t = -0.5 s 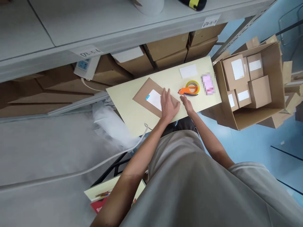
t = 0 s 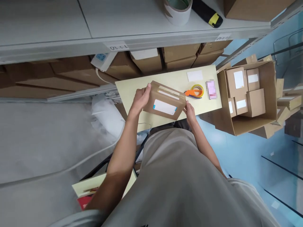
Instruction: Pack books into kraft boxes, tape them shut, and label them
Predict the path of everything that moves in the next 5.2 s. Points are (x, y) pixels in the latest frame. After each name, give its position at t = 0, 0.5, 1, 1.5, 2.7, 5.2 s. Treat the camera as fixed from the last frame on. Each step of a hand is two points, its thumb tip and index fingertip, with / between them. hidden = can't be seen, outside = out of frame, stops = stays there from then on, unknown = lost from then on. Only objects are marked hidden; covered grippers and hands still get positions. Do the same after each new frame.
kraft cardboard box with white label: (165, 102) (165, 108) (165, 108) (163, 103) (161, 101) (161, 101)
orange and blue tape dispenser: (195, 92) (195, 92) (195, 92) (195, 92) (192, 81) (123, 9)
right hand: (187, 100)/(181, 102) (179, 103)/(177, 103) (178, 108)/(178, 103) (184, 110)/(183, 99) (193, 87)/(190, 86) (197, 73)/(194, 74)

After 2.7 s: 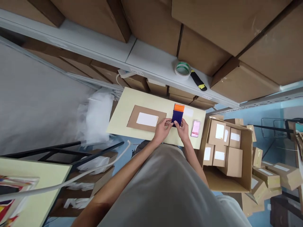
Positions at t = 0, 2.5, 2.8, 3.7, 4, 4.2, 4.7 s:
orange and blue tape dispenser: (178, 115) (152, 61) stops
white adhesive label: (188, 112) (187, 111) (179, 109) (176, 108) (176, 109) (176, 109) (164, 117)
left hand: (174, 123)/(172, 120) (183, 111)/(181, 110) (180, 104)/(176, 108) (172, 104)/(171, 106) (172, 105)/(171, 106) (170, 105)/(170, 107) (155, 114)/(153, 117)
right hand: (175, 120)/(175, 118) (189, 112)/(188, 112) (177, 111)/(177, 110) (181, 107)/(180, 111) (181, 107)/(180, 111) (181, 107)/(180, 111) (178, 107)/(176, 116)

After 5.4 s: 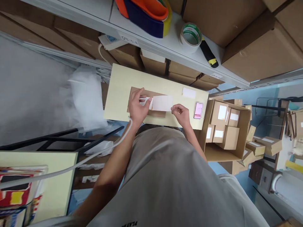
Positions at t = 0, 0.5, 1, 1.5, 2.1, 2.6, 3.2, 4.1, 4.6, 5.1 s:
white adhesive label: (160, 103) (145, 99) (134, 100) (126, 107) (114, 116) (115, 120) (117, 123) (119, 106) (80, 90) (11, 103)
label backing paper: hidden hidden hidden hidden hidden hidden hidden hidden (137, 99) (67, 52)
left hand: (153, 98)/(147, 90) (145, 105)/(148, 103) (129, 107)/(134, 104) (120, 111)/(127, 110) (111, 109)/(125, 112) (113, 113)/(128, 114) (112, 111)/(123, 114) (112, 108)/(119, 110) (55, 91)/(61, 98) outside/(12, 102)
right hand: (170, 107)/(171, 110) (147, 106)/(150, 107) (134, 109)/(139, 110) (122, 109)/(130, 111) (114, 109)/(125, 114) (117, 112)/(126, 116) (116, 117)/(122, 119) (111, 112)/(125, 112) (144, 98)/(152, 103) (64, 69)/(65, 70)

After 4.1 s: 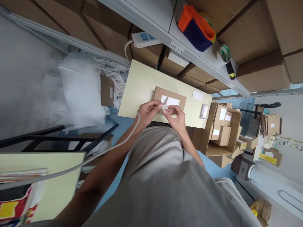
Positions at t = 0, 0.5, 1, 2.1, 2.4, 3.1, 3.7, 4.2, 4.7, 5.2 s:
white adhesive label: (165, 105) (118, 86) (75, 96) (173, 114) (172, 115) (170, 104) stops
label backing paper: hidden (172, 99) (113, 49) hidden hidden hidden hidden hidden hidden hidden
left hand: (164, 106)/(160, 107) (97, 85)/(101, 92) (61, 86)/(71, 94) (165, 115)/(166, 112) (165, 116)/(164, 112) (162, 99)/(160, 100) stops
right hand: (162, 109)/(166, 110) (182, 99)/(184, 103) (107, 65)/(106, 66) (178, 116)/(181, 111) (179, 117)/(181, 116) (178, 108)/(179, 110) stops

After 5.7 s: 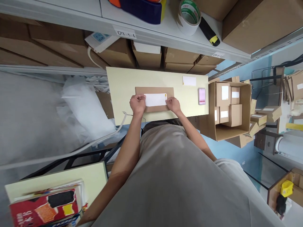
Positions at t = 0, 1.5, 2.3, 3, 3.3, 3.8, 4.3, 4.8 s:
left hand: (143, 97)/(144, 96) (145, 97)/(146, 97) (145, 97)/(146, 98) (145, 97)/(147, 98) (144, 98)/(144, 95) (146, 100)/(143, 93) (146, 109)/(135, 102) (146, 108)/(138, 101)
right hand: (167, 101)/(166, 103) (167, 103)/(167, 103) (165, 97)/(166, 92) (144, 111)/(149, 97) (145, 113)/(147, 98) (153, 118)/(147, 105) (172, 114)/(181, 103) (168, 113)/(173, 103)

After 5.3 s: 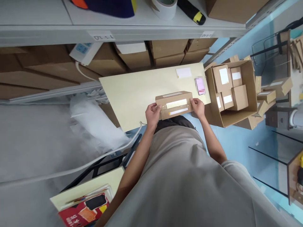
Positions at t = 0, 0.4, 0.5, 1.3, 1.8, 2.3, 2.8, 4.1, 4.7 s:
kraft cardboard box with white label: (174, 105) (178, 104) (181, 104) (243, 113) (232, 112) (228, 113) (227, 112) hidden hidden
left hand: (159, 106)/(157, 104) (169, 108)/(163, 105) (172, 107)/(166, 104) (240, 122)/(235, 116) (231, 119)/(229, 116) (227, 119)/(220, 115) unknown
right hand: (190, 98)/(190, 100) (195, 104)/(196, 100) (198, 104)/(199, 100) (247, 111)/(247, 109) (234, 111)/(234, 109) (231, 112)/(233, 109) (224, 114)/(222, 113) (110, 216)/(111, 207) outside

